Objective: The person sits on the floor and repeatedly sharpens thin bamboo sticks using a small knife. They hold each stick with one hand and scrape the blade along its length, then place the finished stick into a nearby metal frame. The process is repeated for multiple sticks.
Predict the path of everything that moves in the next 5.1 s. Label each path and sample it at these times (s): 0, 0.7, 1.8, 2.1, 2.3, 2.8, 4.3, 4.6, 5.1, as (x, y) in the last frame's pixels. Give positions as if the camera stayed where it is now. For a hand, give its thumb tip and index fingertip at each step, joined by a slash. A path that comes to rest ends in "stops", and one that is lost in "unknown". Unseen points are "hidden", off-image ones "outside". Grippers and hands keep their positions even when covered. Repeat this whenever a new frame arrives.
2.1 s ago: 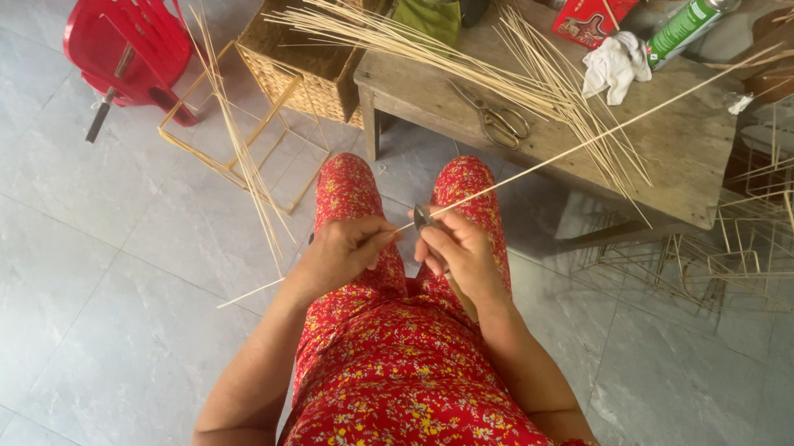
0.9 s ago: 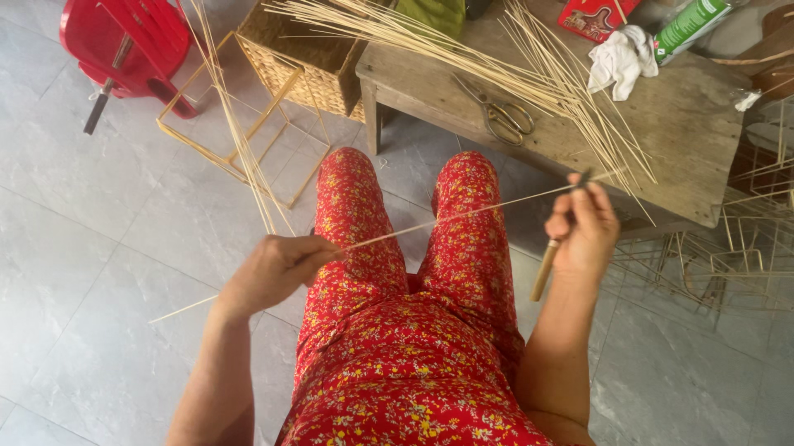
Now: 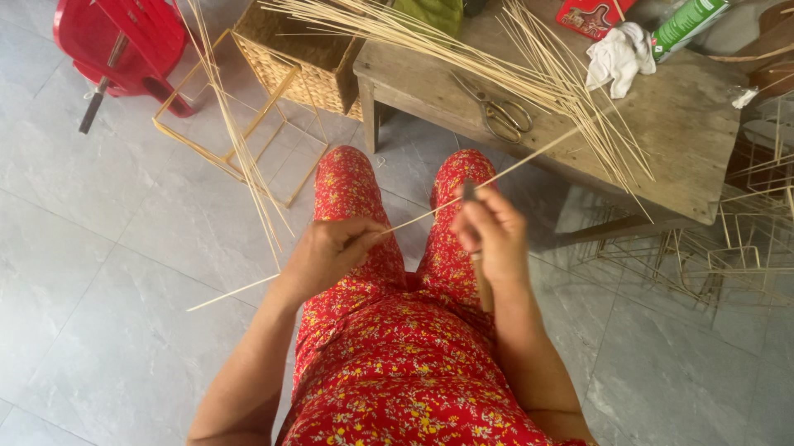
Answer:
small knife with wooden handle: (476, 248) (465, 257) (466, 255) (521, 240) (573, 235) (473, 251) (451, 255) (496, 235) (566, 218)
thin bamboo stick: (403, 225) (438, 207) (471, 202) (401, 221) (350, 220) (437, 211) (440, 208) (453, 208) (427, 224)
left hand: (380, 237)/(386, 231) (384, 232)/(389, 228) (387, 233)/(393, 227) (354, 237)/(359, 231) (327, 231)/(333, 225) (377, 235)/(383, 229) (399, 240)/(403, 240) (395, 246)/(399, 245) (373, 251)/(376, 250)
right hand: (470, 204)/(460, 194) (455, 222)/(444, 198) (451, 219)/(441, 203) (530, 194)/(525, 184) (601, 191)/(601, 177) (459, 216)/(450, 201) (437, 219)/(425, 213) (496, 191)/(487, 179) (593, 171)/(593, 157)

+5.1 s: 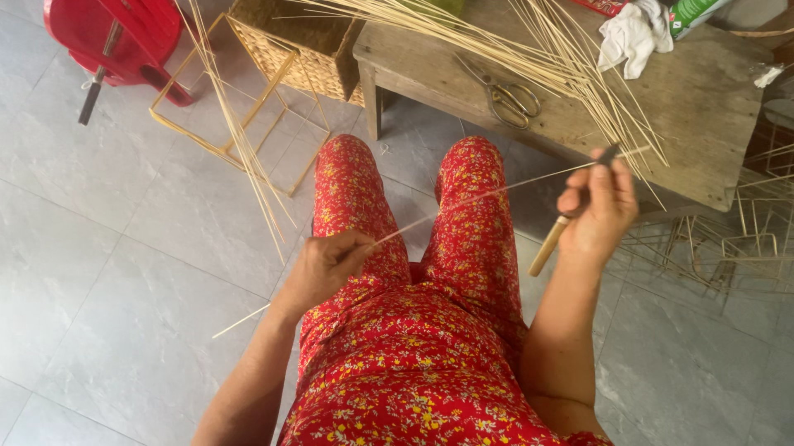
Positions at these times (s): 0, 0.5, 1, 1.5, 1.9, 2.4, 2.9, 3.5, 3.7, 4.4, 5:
small knife with wooden handle: (571, 212) (464, 246) (502, 229) (458, 247) (489, 239) (450, 248) (499, 234) (440, 254) (468, 243) (445, 253) (508, 230)
thin bamboo stick: (428, 219) (467, 182) (496, 178) (502, 160) (465, 179) (477, 168) (452, 190) (471, 169) (499, 162) (475, 177) (505, 178)
left hand: (372, 247)/(376, 246) (400, 231)/(402, 230) (390, 239)/(393, 238) (398, 232)/(401, 231) (395, 231)/(398, 230) (398, 228)/(402, 227) (390, 235)/(396, 233) (401, 228)/(405, 226) (393, 237)/(398, 234) (397, 233)/(399, 225) (389, 241)/(391, 230)
right hand: (600, 163)/(600, 148) (450, 204)/(438, 191) (502, 182)/(495, 173) (442, 209)/(431, 204) (482, 198)/(477, 173) (436, 216)/(424, 205) (497, 190)/(494, 164) (422, 225)/(409, 215) (456, 204)/(446, 195) (424, 223)/(413, 209) (512, 182)/(506, 167)

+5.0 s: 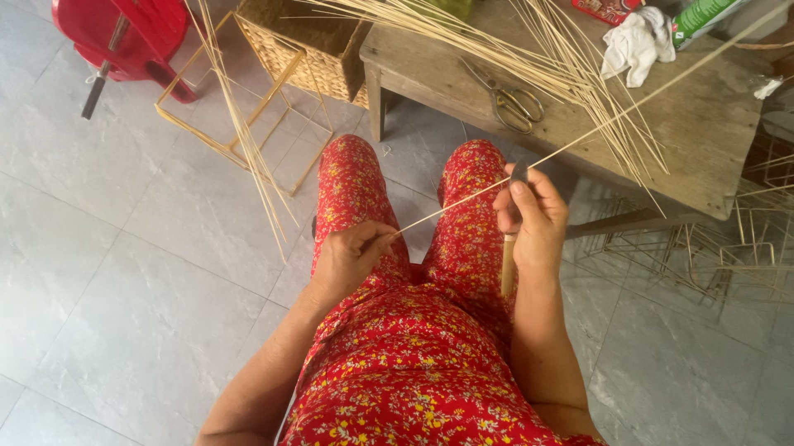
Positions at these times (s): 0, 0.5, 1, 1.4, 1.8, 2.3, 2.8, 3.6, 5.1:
small knife with wooden handle: (511, 230) (464, 248) (466, 253) (516, 226) (449, 252) (461, 243) (509, 229) (548, 218) (462, 206)
thin bamboo stick: (509, 178) (492, 166) (474, 171) (509, 179) (468, 189) (466, 183) (440, 197) (326, 210) (233, 92)
left hand: (392, 239)/(394, 229) (402, 232)/(404, 224) (403, 238)/(407, 231) (378, 248)/(382, 241) (386, 242)/(391, 234) (375, 235)/(379, 219) (341, 232)/(350, 226) (299, 225)/(310, 220) (230, 75)/(224, 65)
right hand: (515, 183)/(510, 167) (447, 212)/(436, 201) (452, 219)/(442, 190) (521, 179)/(513, 168) (437, 220)/(424, 207) (450, 199)/(438, 194) (514, 181)/(507, 168) (571, 173)/(570, 159) (463, 172)/(453, 162)

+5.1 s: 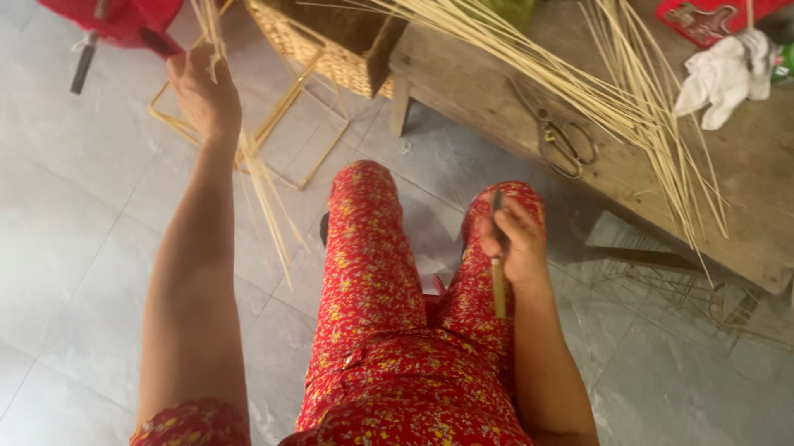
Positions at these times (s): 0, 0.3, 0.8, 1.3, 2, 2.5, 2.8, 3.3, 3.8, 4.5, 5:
small knife with wooden handle: (498, 254) (484, 245) (493, 238) (491, 235) (493, 236) (492, 250) (494, 304) (496, 311) (609, 299) (550, 300) (494, 336)
thin bamboo stick: hidden hidden hidden hidden outside (482, 153) (454, 236) (430, 280) (357, 277) (421, 291) (404, 285)
left hand: (219, 65)/(211, 53) (388, 17)/(390, 15) (471, 22)/(476, 16) outside outside (467, 167)/(464, 158) (425, 261)/(421, 255) (410, 294)/(416, 289) (346, 295)/(355, 287) (372, 318)/(379, 309) (387, 299)/(392, 291)
right hand: (501, 214)/(490, 198) (481, 207)/(467, 195) (486, 201)/(466, 187) (488, 196)/(465, 184) (490, 195)/(471, 177) (493, 201)/(477, 179) (485, 265)/(473, 223) (488, 261)/(472, 246) (639, 249)/(638, 216) (559, 250)/(557, 223) (491, 292)/(480, 252)

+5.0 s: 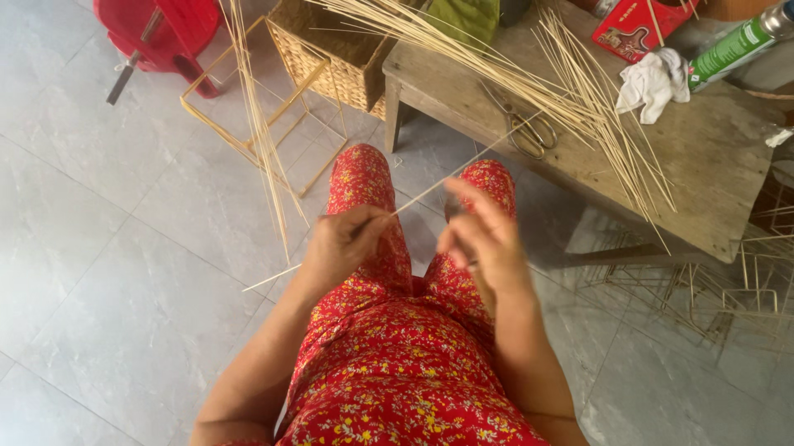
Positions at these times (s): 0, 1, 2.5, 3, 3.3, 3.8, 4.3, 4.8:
small knife with wooden handle: (470, 258) (476, 258) (469, 261) (550, 241) (508, 248) (466, 256) (541, 238) (480, 251)
thin bamboo stick: (397, 212) (416, 204) (418, 224) (439, 229) (402, 215) (463, 198) (488, 204) (474, 191)
left hand: (382, 221)/(386, 219) (386, 224)/(393, 223) (404, 234)/(409, 240) (381, 252)/(387, 256) (387, 228)/(393, 234) (408, 231)/(413, 232) (384, 243)/(388, 244) (398, 233)/(403, 233)
right hand: (467, 217)/(459, 187) (469, 220)/(463, 185) (459, 221)/(448, 206) (564, 195)/(560, 183) (510, 210)/(508, 181) (457, 218)/(444, 206) (551, 189)/(547, 172) (464, 212)/(451, 194)

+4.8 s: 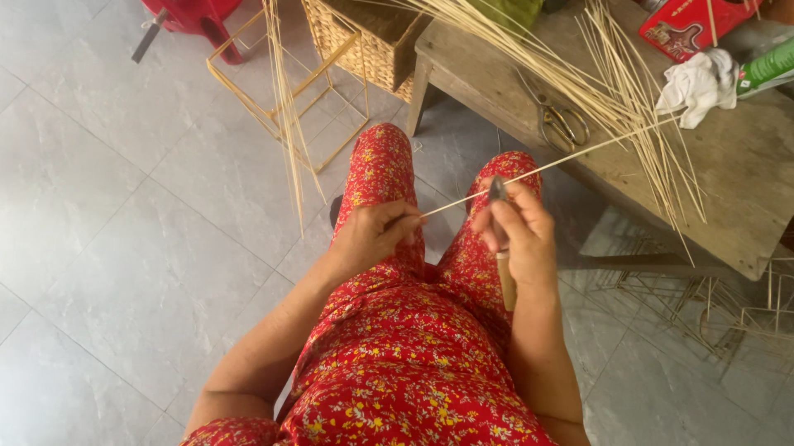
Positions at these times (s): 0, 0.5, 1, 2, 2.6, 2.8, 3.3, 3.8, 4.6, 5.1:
small knife with wooden handle: (502, 245) (518, 245) (472, 257) (507, 255) (468, 254) (511, 242) (470, 257) (535, 238) (530, 242) (463, 258)
thin bamboo stick: (502, 183) (533, 182) (496, 186) (506, 178) (499, 180) (504, 190) (506, 179) (538, 182) (519, 193) (521, 174)
left hand: (418, 220)/(423, 219) (414, 224)/(418, 226) (432, 218)/(437, 220) (422, 219)/(428, 222) (428, 216)/(430, 215) (420, 222)/(423, 225) (429, 215)/(430, 215) (414, 223)/(416, 223) (395, 232)/(399, 242) (417, 220)/(422, 228)
right hand: (489, 203)/(478, 184) (522, 198)/(514, 184) (463, 220)/(453, 199) (509, 207)/(505, 179) (459, 213)/(447, 204) (512, 198)/(503, 186) (459, 221)/(449, 198) (543, 191)/(536, 169) (537, 195)/(530, 180) (450, 223)/(438, 203)

